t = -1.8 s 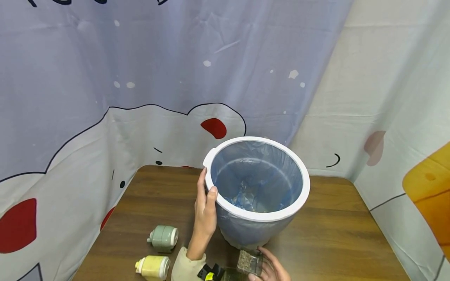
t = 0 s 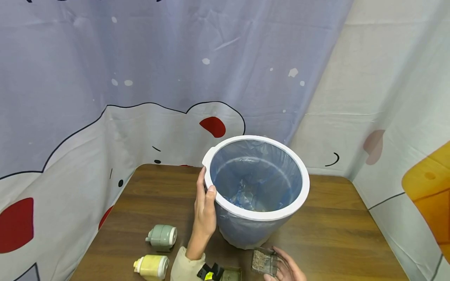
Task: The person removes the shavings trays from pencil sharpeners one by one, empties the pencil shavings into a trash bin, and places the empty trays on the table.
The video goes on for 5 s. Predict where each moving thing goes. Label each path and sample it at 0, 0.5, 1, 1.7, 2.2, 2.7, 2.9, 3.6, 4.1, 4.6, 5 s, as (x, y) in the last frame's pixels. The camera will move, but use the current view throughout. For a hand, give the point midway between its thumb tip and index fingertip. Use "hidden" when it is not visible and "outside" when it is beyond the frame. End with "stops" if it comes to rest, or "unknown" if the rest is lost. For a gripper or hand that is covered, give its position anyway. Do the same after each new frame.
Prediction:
clear gray plastic shavings tray: (264, 261) (272, 260) (284, 257) (289, 256) (299, 249) (303, 239) (304, 234) (297, 221) (290, 198) (281, 192) (282, 190)
right hand: (267, 259) (275, 257) (287, 255) (292, 253) (302, 246) (308, 236) (308, 232) (301, 219) (294, 200) (283, 194) (281, 191)

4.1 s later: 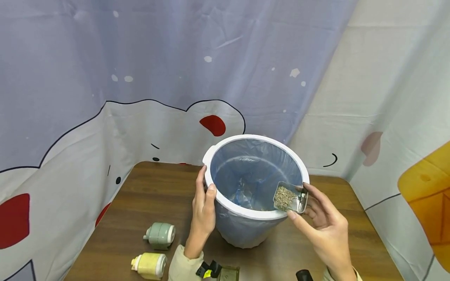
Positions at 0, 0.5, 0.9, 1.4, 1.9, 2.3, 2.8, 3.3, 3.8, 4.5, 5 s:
clear gray plastic shavings tray: (290, 198) (282, 192) (283, 190) (282, 187) (281, 184) (284, 186) (283, 189) (288, 189) (286, 188) (300, 199) (303, 211)
right hand: (294, 200) (284, 194) (281, 191) (280, 189) (279, 186) (278, 187) (277, 190) (280, 190) (288, 191) (301, 201) (305, 213)

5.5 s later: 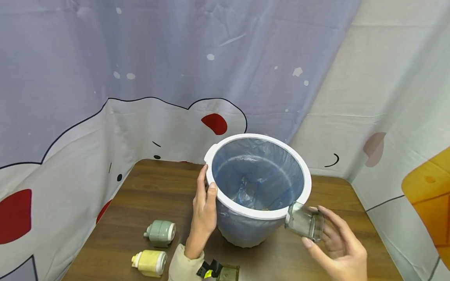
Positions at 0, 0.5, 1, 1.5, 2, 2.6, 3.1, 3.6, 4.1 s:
clear gray plastic shavings tray: (304, 221) (295, 239) (289, 244) (282, 246) (274, 251) (264, 263) (258, 270) stops
right hand: (308, 225) (300, 238) (293, 243) (286, 244) (277, 249) (265, 259) (260, 266) stops

